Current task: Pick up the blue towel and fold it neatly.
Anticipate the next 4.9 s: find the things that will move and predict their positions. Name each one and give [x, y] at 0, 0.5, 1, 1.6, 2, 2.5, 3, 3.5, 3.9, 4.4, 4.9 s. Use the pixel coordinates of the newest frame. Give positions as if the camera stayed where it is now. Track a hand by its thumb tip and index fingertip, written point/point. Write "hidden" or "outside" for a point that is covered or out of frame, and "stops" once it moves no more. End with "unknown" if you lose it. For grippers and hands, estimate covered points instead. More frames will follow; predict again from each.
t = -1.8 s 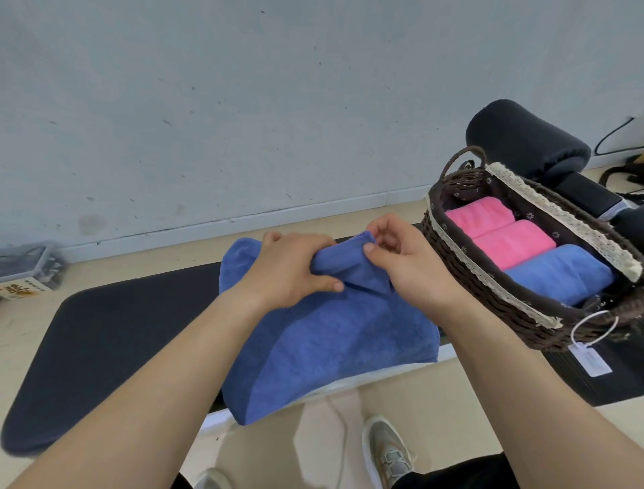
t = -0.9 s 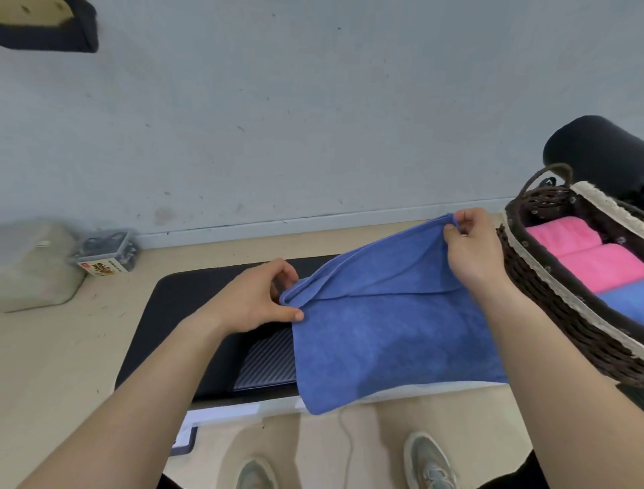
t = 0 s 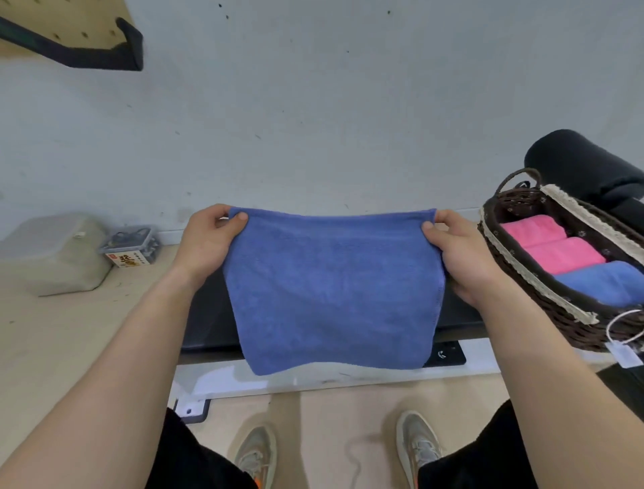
blue towel: [337, 290] [336, 295] [325, 275] [330, 295] [330, 296] [328, 295] [319, 298] [312, 296] [295, 293] [328, 299] [328, 294]
left hand: [243, 213]/[250, 218] [259, 222]/[258, 228] [247, 223]/[250, 221] [239, 314]/[243, 307] [256, 325]/[242, 318] [316, 283]/[311, 256] [264, 276]/[249, 257] [262, 270]/[249, 267] [282, 232]/[270, 225] [347, 265]/[343, 262] [341, 249]/[343, 251]
right hand: [422, 225]/[416, 222] [404, 223]/[403, 234] [405, 219]/[388, 216] [406, 307]/[410, 301] [400, 306]/[411, 320] [339, 295]/[348, 264] [336, 296]/[339, 266] [320, 323]/[321, 295] [278, 303]/[283, 291] [353, 298]/[353, 284] [363, 250]/[355, 251]

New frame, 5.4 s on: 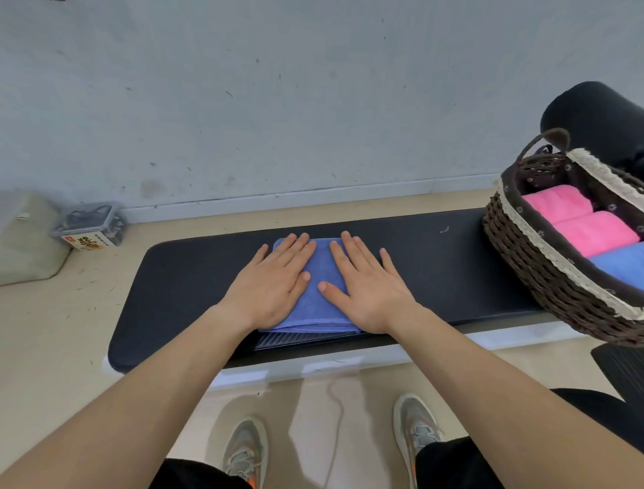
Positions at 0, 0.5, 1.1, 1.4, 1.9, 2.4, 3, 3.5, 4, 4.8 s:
blue towel: [316, 287] [312, 285] [296, 304] [308, 290] [310, 283] [313, 304] [311, 312] [324, 311] [321, 318] [317, 312]
left hand: [306, 272]/[310, 241] [292, 267]/[270, 273] [285, 263]/[281, 256] [269, 281]/[263, 271] [276, 259]/[277, 250] [268, 309]/[269, 297] [301, 303]/[273, 308] [324, 265]/[304, 271] [310, 270]/[299, 267] [308, 265]/[301, 265]
right hand: [323, 282]/[335, 240] [318, 266]/[327, 221] [313, 280]/[311, 269] [331, 269]/[332, 258] [346, 264]/[341, 246] [374, 287]/[353, 285] [326, 306]/[355, 309] [326, 310]/[349, 310] [331, 257]/[333, 256] [326, 265]/[327, 261]

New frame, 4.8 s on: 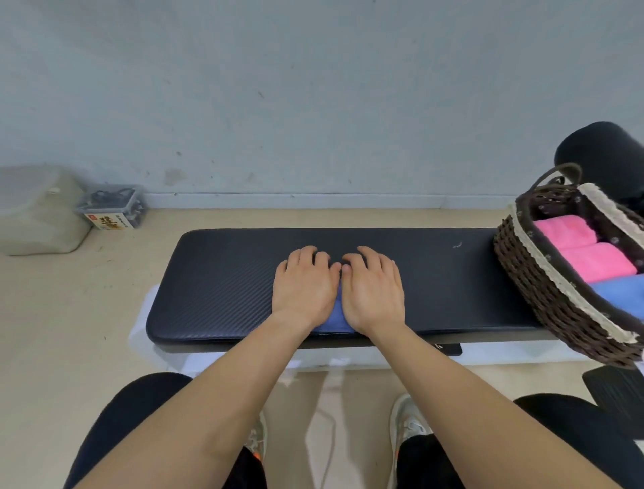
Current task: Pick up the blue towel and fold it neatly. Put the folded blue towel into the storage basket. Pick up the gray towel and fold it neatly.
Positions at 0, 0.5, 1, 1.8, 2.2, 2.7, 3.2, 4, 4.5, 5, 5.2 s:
blue towel: [337, 308] [360, 330] [624, 260] [600, 235] [590, 239] [591, 240] [620, 268] hidden hidden hidden hidden
left hand: [332, 264]/[323, 264] [360, 326]/[339, 300] [617, 238]/[571, 218] [570, 220]/[575, 222] [569, 237]/[553, 229] [573, 231]/[560, 229] [498, 223]/[488, 207] [238, 204]/[229, 194] [145, 131]/[136, 139] unknown
right hand: [350, 266]/[347, 262] [366, 314]/[380, 305] [642, 245]/outside [597, 224]/[627, 220] [607, 237]/[589, 215] [608, 241]/[586, 218] [602, 222]/[594, 219] [297, 208]/[306, 194] [223, 95]/[240, 100] unknown

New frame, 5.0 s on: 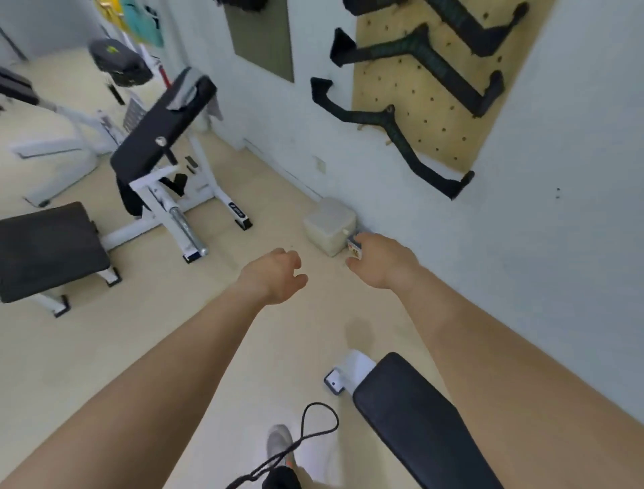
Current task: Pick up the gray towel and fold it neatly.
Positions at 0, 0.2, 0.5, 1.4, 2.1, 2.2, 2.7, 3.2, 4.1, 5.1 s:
gray towel: [187, 92] [187, 92] [187, 92] [187, 92] [187, 92] [187, 92] [187, 92] [188, 88] [188, 61] [242, 79]
left hand: [305, 273]/[298, 262] [217, 248]/[209, 238] [79, 193]/[78, 191] [119, 78]/[115, 79] [174, 58]/[170, 61] [176, 61]/[172, 64] [188, 82]/[186, 83] [185, 87]/[190, 88] [182, 16]/[187, 18] [199, 25]/[203, 29]
right hand: [349, 258]/[359, 246] [261, 228]/[272, 211] [147, 174]/[159, 159] [177, 60]/[184, 56] [200, 40]/[204, 37] [200, 45]/[203, 43] [200, 70]/[196, 66] [199, 73]/[202, 74] [193, 32]/[198, 33] [262, 70]/[273, 65]

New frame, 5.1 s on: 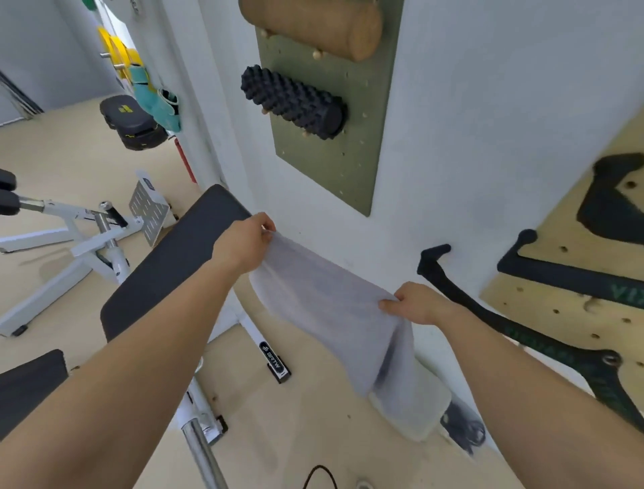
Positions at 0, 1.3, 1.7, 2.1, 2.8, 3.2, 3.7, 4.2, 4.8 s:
gray towel: [337, 308] hidden hidden hidden hidden hidden hidden outside outside

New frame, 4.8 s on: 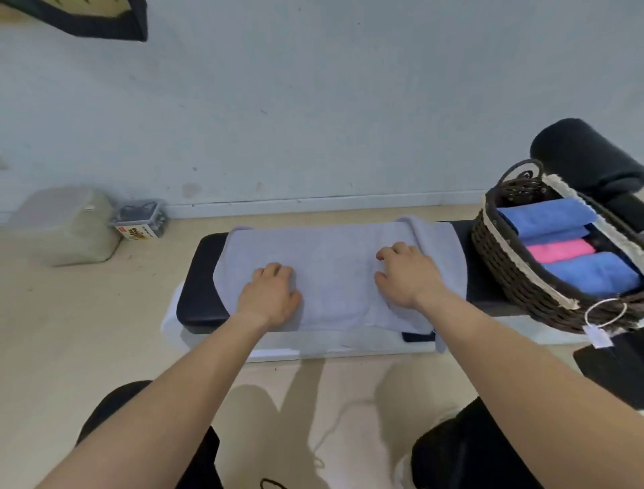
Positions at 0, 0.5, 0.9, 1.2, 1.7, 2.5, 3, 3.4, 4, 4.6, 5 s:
gray towel: [339, 275] [350, 280] [344, 286] [332, 284] [337, 278] [312, 280] [323, 272] [338, 277] [328, 271] [329, 268] [341, 277]
left hand: [296, 289]/[288, 271] [230, 287]/[218, 281] [211, 289]/[202, 284] [197, 312]/[191, 310] [260, 251]/[252, 234] [351, 260]/[344, 244] [435, 249]/[453, 253] [449, 215]/[450, 211] [447, 244]/[443, 224] [449, 241]/[445, 228] [307, 261]/[302, 252]
right hand: [380, 270]/[381, 253] [302, 294]/[297, 272] [274, 289]/[275, 265] [259, 303]/[254, 280] [294, 277]/[306, 244] [379, 257]/[386, 235] [441, 276]/[447, 269] [464, 270]/[476, 278] [444, 295]/[455, 272] [433, 288]/[443, 276] [337, 266]/[348, 245]

